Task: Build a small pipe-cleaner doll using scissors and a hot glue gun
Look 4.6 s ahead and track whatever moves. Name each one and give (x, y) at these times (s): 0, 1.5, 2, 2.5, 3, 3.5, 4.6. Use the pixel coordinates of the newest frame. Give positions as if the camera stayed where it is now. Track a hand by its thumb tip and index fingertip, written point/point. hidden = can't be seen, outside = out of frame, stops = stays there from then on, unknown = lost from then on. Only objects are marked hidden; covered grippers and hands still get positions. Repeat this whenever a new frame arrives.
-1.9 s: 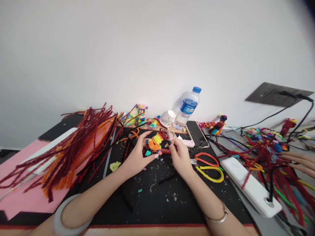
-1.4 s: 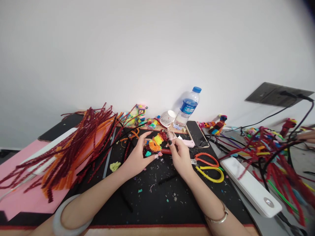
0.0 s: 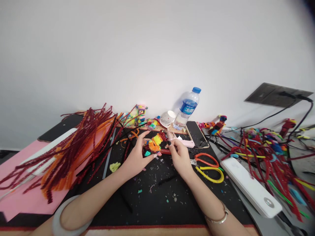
left hand: (157, 154)/(150, 132) (158, 154)/(151, 132) (159, 154)/(151, 132) (157, 154)/(150, 133) (158, 154)/(152, 133) (157, 154)/(151, 133) (154, 148)/(145, 129)
right hand: (170, 143)/(168, 149) (170, 144)/(169, 147) (171, 143)/(168, 147) (172, 143)/(170, 138) (173, 143)/(169, 140) (173, 144)/(170, 138) (174, 143)/(175, 138)

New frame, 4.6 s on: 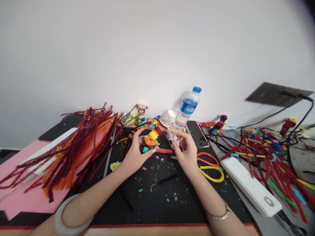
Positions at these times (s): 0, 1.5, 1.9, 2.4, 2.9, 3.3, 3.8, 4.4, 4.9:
multicolored pipe-cleaner doll: (152, 138) (134, 127) (136, 128) (140, 130) (155, 142) (157, 144) stops
left hand: (155, 147)/(145, 129) (142, 136)/(127, 122) (143, 136)/(129, 122) (146, 138)/(134, 124) (156, 152)/(151, 132) (158, 155)/(152, 133) stops
right hand: (174, 142)/(175, 137) (166, 145)/(172, 151) (165, 156)/(162, 157) (166, 153)/(163, 156) (175, 142)/(172, 143) (175, 142)/(172, 142) (174, 143)/(172, 143) (173, 142)/(168, 139) (173, 142)/(169, 141)

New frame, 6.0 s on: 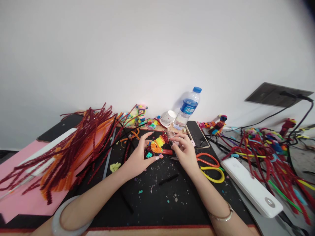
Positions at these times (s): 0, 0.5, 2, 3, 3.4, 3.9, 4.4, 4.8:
multicolored pipe-cleaner doll: (157, 145) (157, 143) (158, 146) (157, 145) (157, 144) (158, 145) (159, 147) (151, 138)
left hand: (159, 156)/(152, 133) (159, 154)/(152, 132) (159, 156)/(153, 133) (159, 156)/(153, 133) (159, 155)/(152, 133) (160, 156)/(154, 134) (161, 157)/(155, 135) (156, 147)/(145, 128)
right hand: (173, 144)/(170, 140) (173, 143)/(169, 140) (172, 145)/(171, 144) (172, 144)/(169, 143) (172, 144)/(169, 143) (172, 143)/(171, 145) (173, 144)/(173, 148) (177, 141)/(174, 140)

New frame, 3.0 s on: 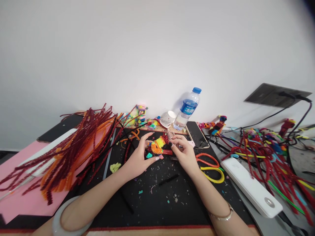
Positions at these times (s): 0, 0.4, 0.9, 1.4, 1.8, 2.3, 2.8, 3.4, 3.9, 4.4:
multicolored pipe-cleaner doll: (157, 146) (157, 145) (158, 146) (159, 147) (151, 139) (136, 127) (138, 128) (146, 140) (142, 137) (142, 137)
short black pipe cleaner: (168, 180) (168, 180) (168, 180) (168, 180) (168, 180) (168, 180) (168, 180) (168, 180) (170, 179) (164, 152)
left hand: (159, 156)/(153, 134) (159, 156)/(152, 133) (160, 157)/(154, 135) (161, 158)/(155, 135) (156, 148)/(145, 129) (144, 137)/(130, 123) (142, 136)/(131, 121) (150, 146)/(141, 126) (169, 185)/(164, 179) (161, 157)/(158, 163)
right hand: (172, 145)/(169, 144) (172, 144)/(169, 143) (172, 143)/(171, 146) (173, 144)/(173, 149) (177, 142)/(174, 140) (173, 143)/(172, 145) (172, 147)/(174, 152) (190, 143)/(188, 147) (212, 173)/(205, 166) (217, 179)/(211, 174)

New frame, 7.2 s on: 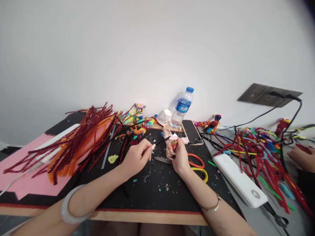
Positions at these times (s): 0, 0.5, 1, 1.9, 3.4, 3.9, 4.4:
red lighter: (174, 145) (174, 146) (173, 146) (169, 149) (170, 148) (174, 146) (173, 146)
right hand: (176, 137)/(173, 151) (174, 141)/(172, 150) (173, 142)/(171, 151) (168, 144)/(168, 154) (169, 144)/(168, 154) (174, 139)/(172, 151) (172, 143)/(171, 151)

